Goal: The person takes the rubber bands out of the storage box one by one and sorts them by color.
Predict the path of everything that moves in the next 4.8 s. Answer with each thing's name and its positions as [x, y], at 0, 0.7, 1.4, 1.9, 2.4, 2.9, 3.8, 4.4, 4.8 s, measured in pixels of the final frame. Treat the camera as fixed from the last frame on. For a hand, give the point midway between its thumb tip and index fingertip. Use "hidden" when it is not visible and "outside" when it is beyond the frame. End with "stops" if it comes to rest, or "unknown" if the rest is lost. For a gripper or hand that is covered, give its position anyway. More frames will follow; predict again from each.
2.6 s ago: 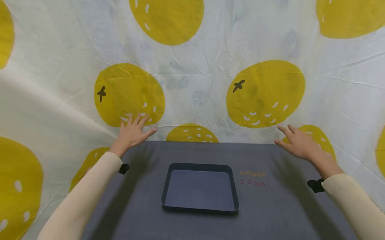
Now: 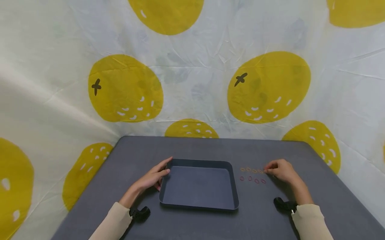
orange rubber band: [264, 171] [265, 172] [258, 165] [244, 158] [225, 154] [207, 159] [182, 175] [178, 178] [176, 177]
right hand: [270, 172] [271, 172] [263, 165] [249, 159] [230, 155] [211, 159] [186, 174] [182, 178] [180, 177]

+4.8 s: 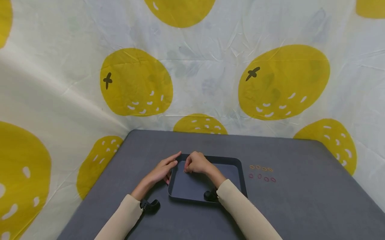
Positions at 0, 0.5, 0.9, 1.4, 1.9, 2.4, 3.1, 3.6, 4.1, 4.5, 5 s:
right hand: [188, 172] [189, 171] [191, 170] [200, 163] [232, 156] [262, 160] [276, 170] [277, 171] [277, 172] [277, 171] [275, 168]

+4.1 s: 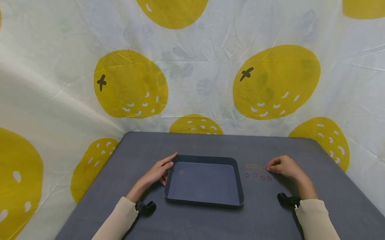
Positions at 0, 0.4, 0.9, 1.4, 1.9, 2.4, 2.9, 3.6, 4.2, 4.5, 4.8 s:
orange rubber band: [265, 168] [265, 167] [264, 165] [262, 159] [257, 154] [237, 152] [211, 154] [191, 167] [187, 172] stops
right hand: [272, 170] [272, 170] [271, 167] [268, 161] [262, 155] [243, 153] [215, 155] [195, 168] [191, 173] stops

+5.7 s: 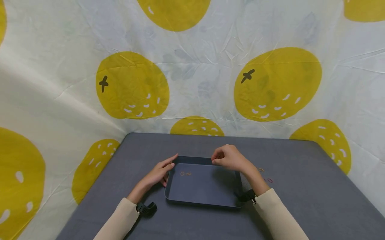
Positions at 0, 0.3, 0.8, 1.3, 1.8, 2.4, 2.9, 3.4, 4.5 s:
right hand: [216, 163] [232, 161] [257, 163] [266, 168] stops

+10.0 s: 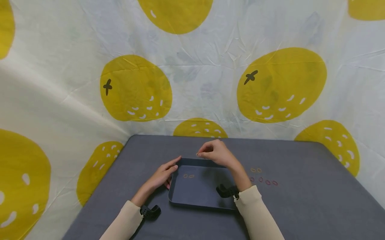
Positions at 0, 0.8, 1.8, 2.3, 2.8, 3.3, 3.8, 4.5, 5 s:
orange rubber band: [197, 154] [196, 164] [199, 175] stops
right hand: [202, 156] [201, 166] [206, 175] [204, 176] stops

